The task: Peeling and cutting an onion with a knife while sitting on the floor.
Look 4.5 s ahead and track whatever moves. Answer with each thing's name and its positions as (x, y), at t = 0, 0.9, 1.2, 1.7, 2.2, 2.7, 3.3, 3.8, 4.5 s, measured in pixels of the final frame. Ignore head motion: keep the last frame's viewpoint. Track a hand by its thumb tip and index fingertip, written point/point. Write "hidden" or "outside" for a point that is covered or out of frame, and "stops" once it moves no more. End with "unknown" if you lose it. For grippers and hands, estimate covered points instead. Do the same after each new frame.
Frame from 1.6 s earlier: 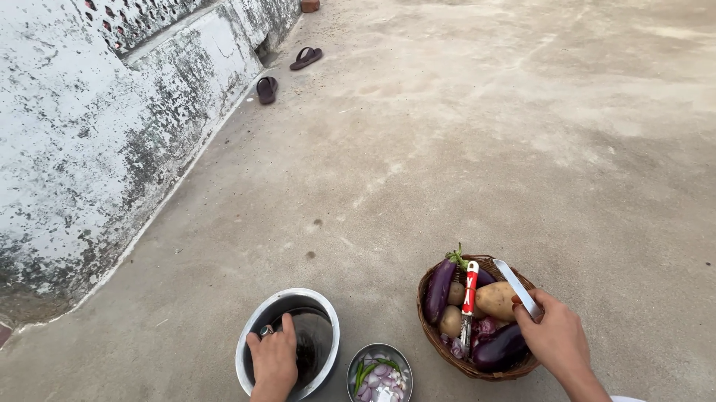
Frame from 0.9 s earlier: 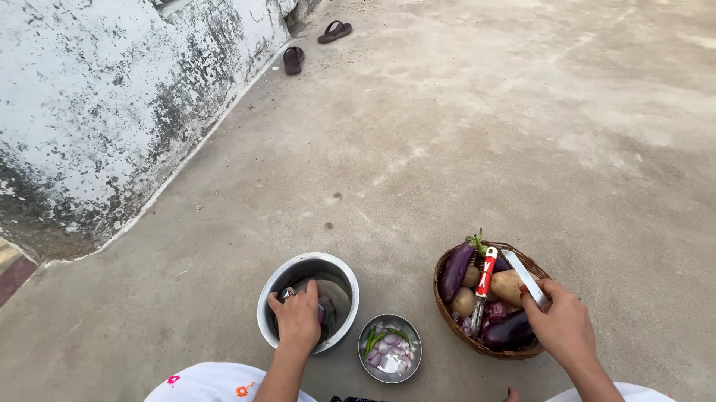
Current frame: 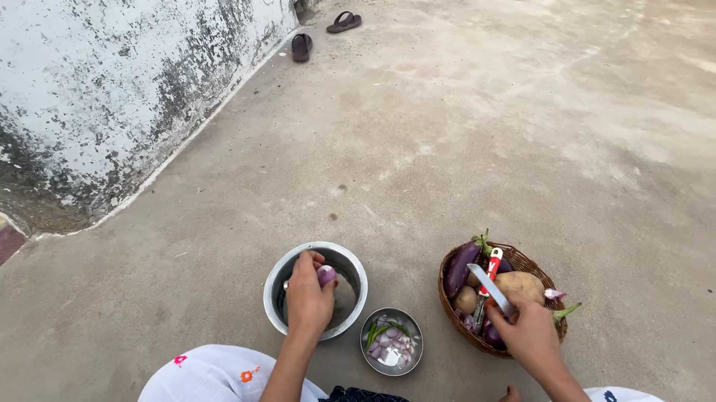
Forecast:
red-handled knife: (501, 300) (404, 345) (420, 317) (500, 282) (437, 315) (417, 329) (404, 338) (389, 345) (398, 344)
small peeled red onion: (326, 276) (354, 302) (352, 301) (359, 305) (401, 334) (404, 338) (403, 348) (396, 349) (407, 350)
left hand: (326, 281)/(315, 262) (363, 313)/(350, 287) (362, 310)/(348, 287) (369, 316)/(357, 291) (405, 337)/(406, 323) (407, 340)/(408, 329) (407, 347)/(404, 337) (405, 346)/(403, 335) (403, 343)/(404, 335)
right hand: (491, 307)/(501, 301) (413, 351)/(409, 344) (418, 332)/(418, 323) (503, 298)/(505, 282) (448, 328)/(442, 315) (403, 355)/(420, 327) (404, 357)/(413, 348) (395, 359)/(397, 348) (406, 350)/(395, 365)

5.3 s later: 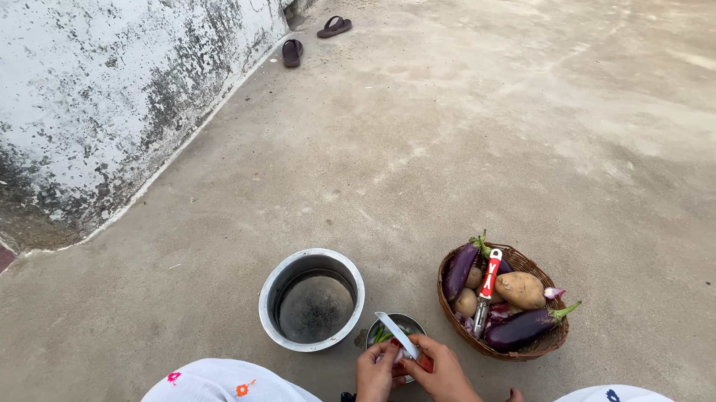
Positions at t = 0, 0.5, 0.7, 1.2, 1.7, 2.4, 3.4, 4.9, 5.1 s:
red-handled knife: (409, 347) (424, 336) (423, 343) (436, 328) (421, 333) (411, 338) (419, 332) (418, 336) (411, 340)
small peeled red onion: (398, 353) (398, 348) (403, 348) (403, 343) stops
left hand: (394, 339)/(398, 347) (406, 352)/(400, 335) (408, 359)/(404, 335) (413, 351)/(398, 335) (414, 341)/(411, 328) (406, 335)/(406, 329) (409, 336)/(411, 332) (396, 341)/(400, 336) (392, 332)/(398, 335)
right hand: (404, 365)/(406, 345) (422, 350)/(423, 335) (421, 358)/(424, 337) (439, 338)/(439, 334) (412, 355)/(426, 330) (405, 352)/(422, 340) (410, 353)/(432, 337) (403, 360)/(430, 343) (418, 341)/(429, 352)

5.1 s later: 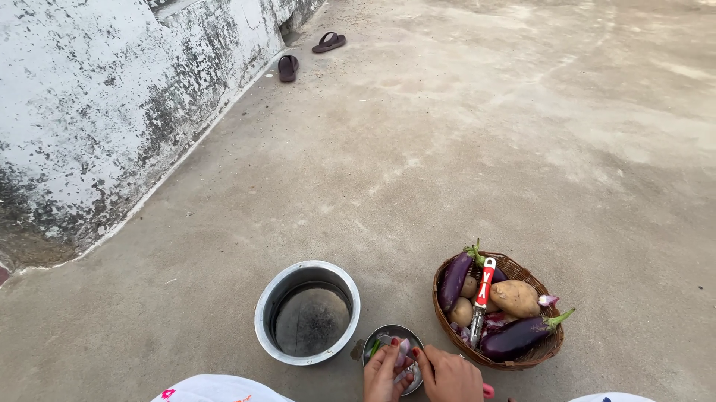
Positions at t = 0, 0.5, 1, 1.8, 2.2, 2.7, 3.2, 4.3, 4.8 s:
red-handled knife: (412, 352) (427, 347) (405, 344) (403, 342) (401, 351) (411, 352) (418, 345) (416, 345) (408, 351)
small peeled red onion: (402, 353) (400, 364) (401, 361) (401, 358) (400, 363) (378, 366) (392, 351) stops
left hand: (393, 343)/(399, 347) (401, 346)/(404, 345) (397, 349)/(401, 348) (401, 358)/(402, 348) (402, 361)/(403, 355) (393, 360)/(387, 353) (397, 349)/(396, 339) (406, 354)/(409, 346) (405, 353)/(404, 344)
right hand: (419, 353)/(430, 363) (414, 353)/(426, 349) (409, 355)/(404, 362) (409, 352)/(407, 367) (406, 356)/(403, 372) (420, 348)/(425, 359) (425, 340)/(439, 356) (407, 367)/(426, 352) (407, 364)/(418, 361)

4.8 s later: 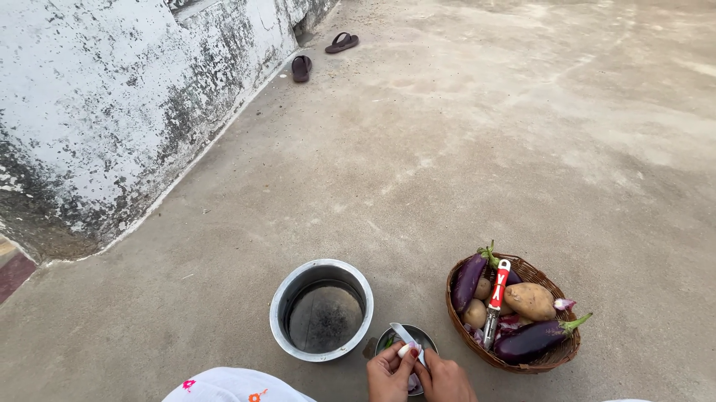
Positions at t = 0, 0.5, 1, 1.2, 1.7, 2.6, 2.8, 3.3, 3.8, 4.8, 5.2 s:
red-handled knife: (417, 349) (415, 359) (424, 346) (419, 347) (412, 350) (412, 360) (412, 365) (423, 346) (419, 347) (409, 351) (409, 360)

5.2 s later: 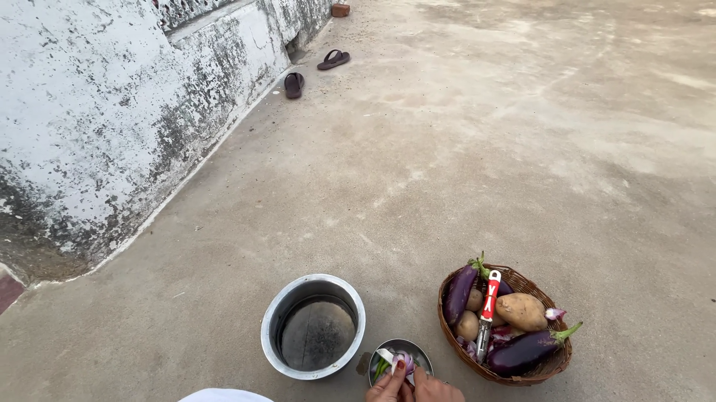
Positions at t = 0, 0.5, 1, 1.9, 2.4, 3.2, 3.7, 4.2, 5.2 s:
red-handled knife: (406, 373) (400, 369) (418, 365) (406, 353) (398, 365) (401, 364) (399, 358) (397, 363) (405, 358)
left hand: (402, 363)/(408, 366) (398, 356)/(409, 363) (396, 359)/(405, 366) (402, 363)/(408, 360) (392, 360)/(397, 364) (396, 365)/(401, 364) (400, 369)/(403, 369) (399, 369)/(402, 367) (391, 360)/(396, 359)
right hand: (406, 384)/(421, 372) (405, 384)/(420, 375) (408, 371)/(417, 373) (414, 362)/(404, 373) (408, 364)/(412, 388) (408, 370)/(397, 375) (410, 368)/(397, 376) (409, 365)/(404, 388) (407, 365)/(403, 383)

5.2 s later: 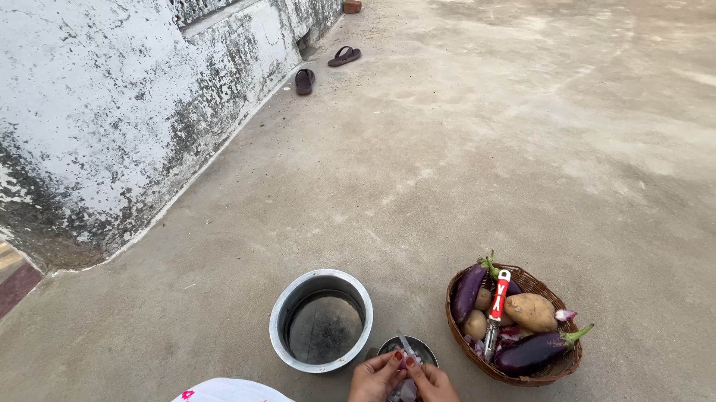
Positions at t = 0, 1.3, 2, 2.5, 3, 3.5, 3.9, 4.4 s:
red-handled knife: (411, 353) (412, 360) (412, 351) (420, 356) (419, 347) (414, 346) (421, 342) (420, 346)
small peeled red onion: (404, 362) (408, 364) (408, 356) (414, 359) (415, 354) (411, 349) (418, 348) (417, 347)
left hand: (397, 354)/(402, 352) (408, 368)/(408, 357) (402, 354)/(408, 352) (405, 358)/(411, 355) (408, 353)/(414, 351) (409, 348)/(413, 345) (417, 349)/(419, 344) (406, 342)/(414, 348)
right hand: (412, 359)/(408, 378) (418, 358)/(410, 377) (420, 355)/(418, 381) (416, 363)/(415, 382) (417, 357)/(415, 370) (421, 352)/(416, 377) (427, 346)/(420, 371) (413, 353)/(427, 366)

